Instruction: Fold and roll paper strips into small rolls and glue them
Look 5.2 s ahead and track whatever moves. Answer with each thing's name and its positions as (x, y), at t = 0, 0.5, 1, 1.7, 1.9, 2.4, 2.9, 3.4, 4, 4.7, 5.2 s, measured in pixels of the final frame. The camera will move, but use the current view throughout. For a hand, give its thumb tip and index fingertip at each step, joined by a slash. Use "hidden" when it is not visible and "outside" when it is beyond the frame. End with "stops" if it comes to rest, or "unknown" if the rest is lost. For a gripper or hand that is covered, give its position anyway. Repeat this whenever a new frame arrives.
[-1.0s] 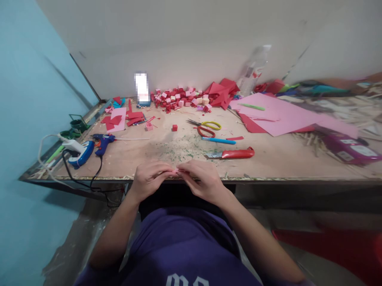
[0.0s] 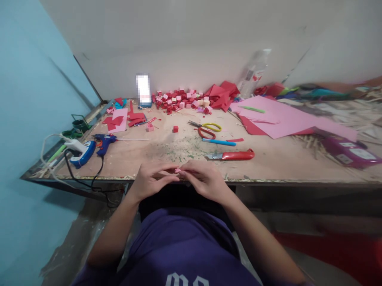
small folded pink paper strip: (178, 171) (177, 172) (177, 178) (176, 180) (174, 178) (178, 176) (179, 177) (177, 174) (175, 170) (175, 168) (173, 167)
left hand: (177, 176)/(179, 169) (175, 174)/(177, 174) (178, 180)/(175, 180) (178, 180)/(174, 178) (176, 180)/(173, 178) (177, 178)/(178, 172) (176, 177)/(180, 176) (175, 175)/(176, 174) (171, 169)/(172, 168) (173, 169)/(176, 168) (173, 169)/(175, 168)
right hand: (181, 172)/(178, 175) (180, 173)/(178, 174) (181, 176)/(177, 177) (179, 176)/(175, 177) (179, 178)/(173, 180) (176, 176)/(176, 180) (177, 178)/(178, 182) (177, 174)/(177, 176) (176, 173)/(175, 174) (179, 171)/(173, 173) (180, 171)/(172, 174)

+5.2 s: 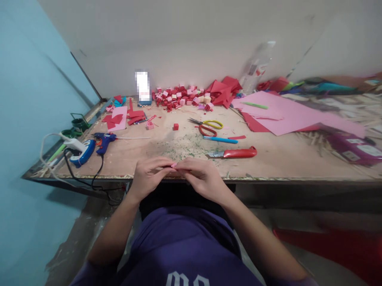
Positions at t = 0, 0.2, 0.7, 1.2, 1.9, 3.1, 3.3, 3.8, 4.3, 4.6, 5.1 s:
small folded pink paper strip: (174, 166) (173, 167) (176, 168) (177, 169) (177, 170) (175, 171) stops
left hand: (173, 168)/(176, 167) (173, 168)/(175, 168) (176, 171)/(178, 168) (176, 170)/(177, 169) (177, 173)/(176, 171) (177, 175)/(175, 174) (177, 175)/(177, 174) (178, 176)/(176, 173) (179, 177)/(178, 173) (177, 178)/(176, 174) (177, 176)/(174, 174)

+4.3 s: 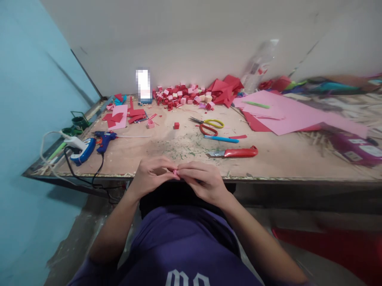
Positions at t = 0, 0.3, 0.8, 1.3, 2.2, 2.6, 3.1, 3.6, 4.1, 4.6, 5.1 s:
right hand: (183, 175)/(174, 178) (182, 175)/(174, 178) (182, 176)/(173, 178) (182, 171)/(176, 173) (181, 170)/(177, 169) (183, 170)/(179, 171) (181, 174)/(174, 174) (180, 174)/(175, 178) (180, 174)/(176, 177) (179, 174)/(180, 176) (179, 172)/(179, 176)

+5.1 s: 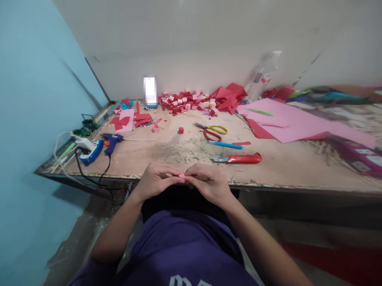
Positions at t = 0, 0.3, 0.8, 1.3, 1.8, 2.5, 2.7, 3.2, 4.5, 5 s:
small folded pink paper strip: (182, 176) (182, 171) (176, 165) (176, 163) (172, 164) (178, 173) (178, 173) (188, 166) (187, 161) (187, 160)
blue hot glue gun: (112, 141) (112, 141) (112, 141) (112, 141) (112, 141) (112, 141) (112, 141) (112, 141) (117, 138) (104, 138)
left hand: (184, 179)/(185, 177) (182, 172)/(185, 173) (175, 166)/(179, 165) (174, 165)/(178, 161) (171, 164)/(174, 164) (176, 179)/(178, 175) (177, 178)/(177, 175) (143, 151)/(142, 147) (121, 143)/(117, 141) (116, 146)/(113, 141)
right hand: (183, 176)/(183, 180) (184, 172)/(183, 177) (180, 176)/(174, 168) (176, 179)/(170, 166) (173, 181)/(168, 168) (181, 170)/(183, 167) (181, 172)/(180, 168) (188, 162)/(190, 161) stops

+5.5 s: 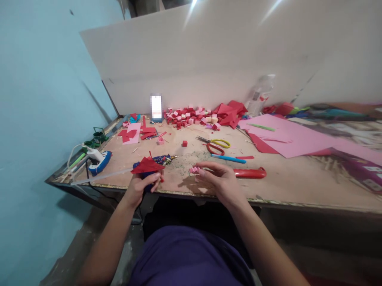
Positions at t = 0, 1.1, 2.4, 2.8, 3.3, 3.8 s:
blue hot glue gun: (154, 165) (163, 173) stops
left hand: (159, 175)/(160, 177) (166, 183)/(162, 191) (165, 185)/(167, 189) stops

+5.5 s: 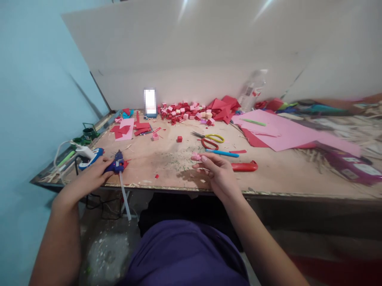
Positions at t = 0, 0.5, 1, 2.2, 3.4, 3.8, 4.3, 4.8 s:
small folded pink paper strip: (196, 157) (199, 155) (201, 155) (179, 170) hidden (174, 176) stops
small pink and red paper cube: (155, 137) (155, 137) (156, 135) (172, 176) (174, 178) stops
left hand: (115, 170)/(118, 168) (141, 143)/(139, 139) (158, 140)/(159, 137) (174, 204)/(177, 206) (168, 184)/(172, 175) stops
right hand: (200, 156)/(200, 156) (203, 154)/(205, 152) (201, 156)/(204, 153) (185, 168)/(181, 175) unknown

